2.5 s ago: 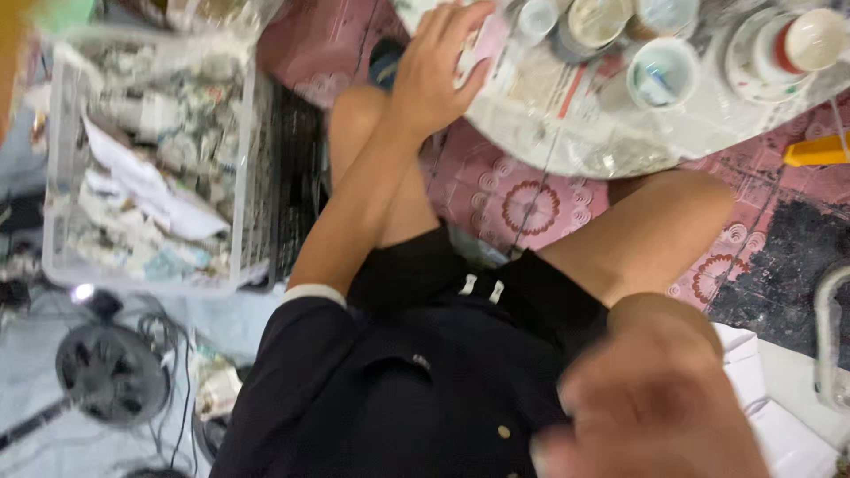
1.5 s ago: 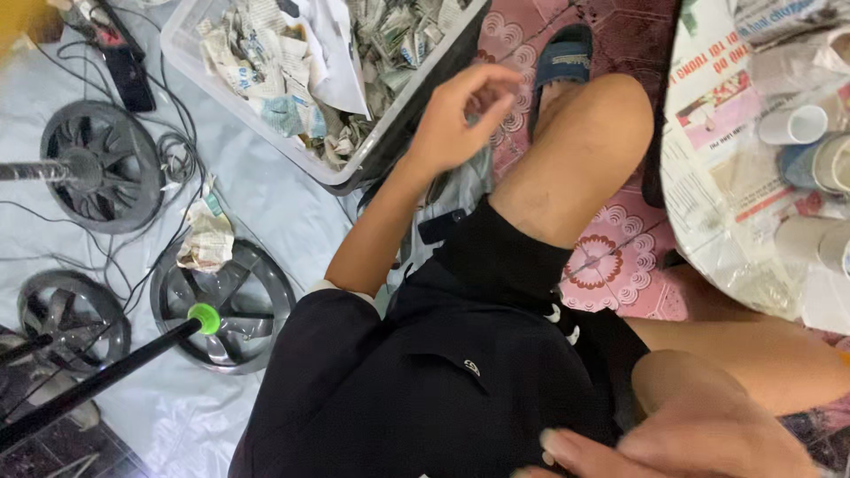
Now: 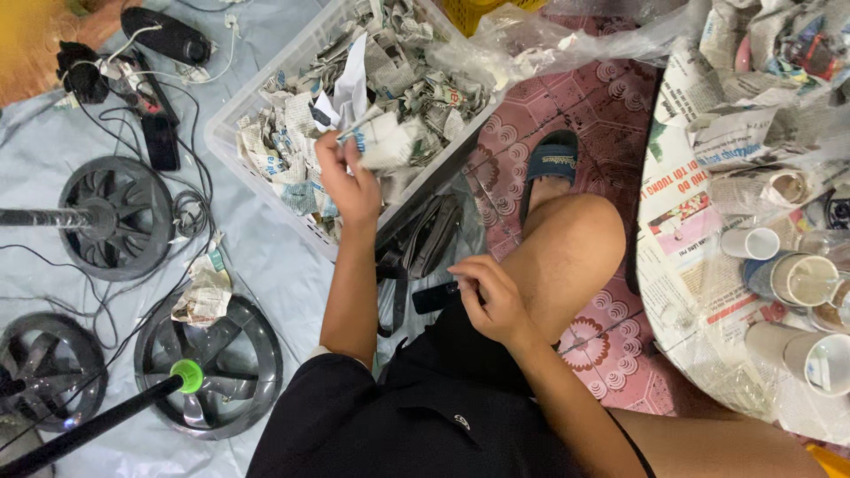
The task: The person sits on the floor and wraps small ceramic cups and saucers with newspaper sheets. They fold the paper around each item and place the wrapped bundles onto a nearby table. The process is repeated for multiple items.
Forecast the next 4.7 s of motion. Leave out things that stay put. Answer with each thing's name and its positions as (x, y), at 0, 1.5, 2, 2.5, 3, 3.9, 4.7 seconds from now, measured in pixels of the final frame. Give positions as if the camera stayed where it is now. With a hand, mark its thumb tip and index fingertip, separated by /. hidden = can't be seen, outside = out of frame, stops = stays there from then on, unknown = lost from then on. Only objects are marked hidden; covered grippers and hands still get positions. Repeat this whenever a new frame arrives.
newspaper sheet with blue print: (382, 139) (729, 344) (705, 355) (742, 362) (749, 388) (761, 370) (721, 371)
left hand: (352, 141)/(346, 135) (687, 324)/(691, 320) (678, 335)/(683, 332) (690, 336)/(684, 306) (704, 415)/(742, 382) (706, 364)/(729, 334) (688, 369)/(703, 353)
right hand: (463, 280)/(455, 269) (721, 394)/(720, 396) (698, 381)/(724, 367) (772, 408)/(757, 388) (697, 396)/(745, 386) (745, 394)/(734, 380) (759, 396)/(772, 380)

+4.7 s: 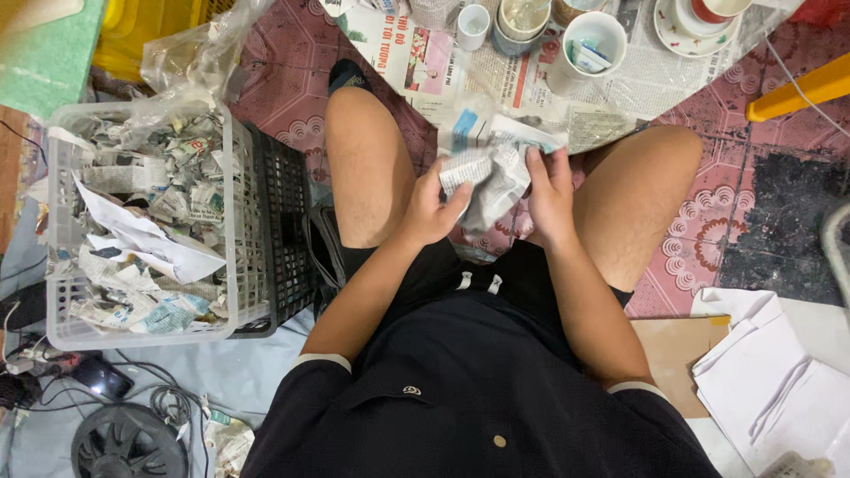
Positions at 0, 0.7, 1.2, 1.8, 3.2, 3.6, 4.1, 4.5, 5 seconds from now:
newspaper sheet with blue print: (493, 162) (455, 175) (445, 189) (370, 207) (410, 170) (422, 165) (421, 170) (401, 166) (383, 139)
small red cup with cream interior: (717, 7) (717, 7) (717, 7) (717, 7) (717, 7) (747, 24) (750, 22) outside (443, 85)
left hand: (466, 185)/(466, 163) (485, 231)/(501, 196) (363, 171)/(367, 162) (319, 201)/(252, 179) (451, 186)/(441, 132) (449, 183)/(439, 138) (453, 180)/(445, 139) (439, 174)/(430, 132) (413, 198)/(404, 157)
right hand: (532, 150)/(534, 131) (515, 175)/(510, 160) (529, 169)/(518, 170) (447, 179)/(445, 178) (689, 34)/(685, 32) (661, 58)/(670, 55) (690, 67)/(687, 52) (695, 40)/(702, 23) (461, 137)/(472, 117)

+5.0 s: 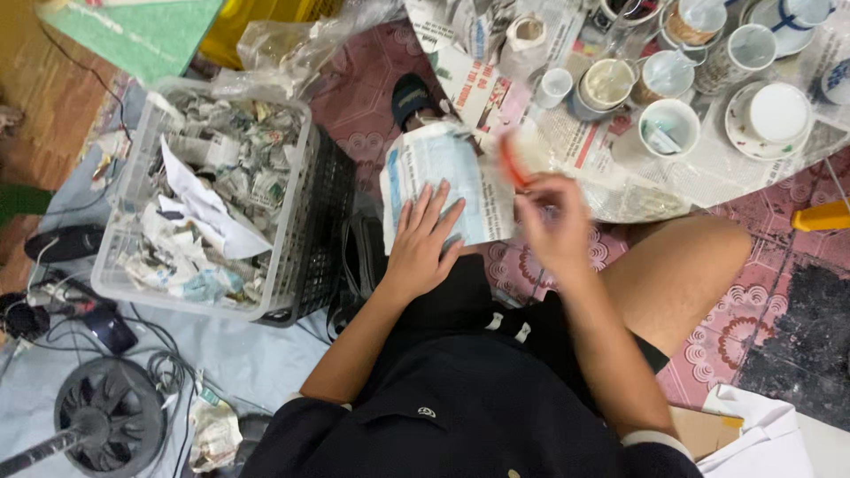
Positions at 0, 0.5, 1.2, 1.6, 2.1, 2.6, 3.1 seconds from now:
newspaper sheet with blue print: (445, 183) (424, 187) (426, 187) (436, 186) (419, 192) (415, 197) (424, 196)
small red cup with cream interior: (525, 157) (430, 199) (431, 199) (431, 199) (434, 206) hidden hidden
left hand: (458, 243)/(460, 204) (430, 238)/(428, 220) (437, 228)/(431, 223) (439, 229)/(431, 223) (379, 188)/(376, 174) (395, 210)/(393, 198) (426, 244)/(422, 219)
right hand: (520, 200)/(535, 186) (441, 232)/(440, 220) (494, 193)/(473, 203) (488, 204)/(486, 191) (438, 264)/(428, 212) (442, 251)/(427, 214) (449, 215)/(462, 176)

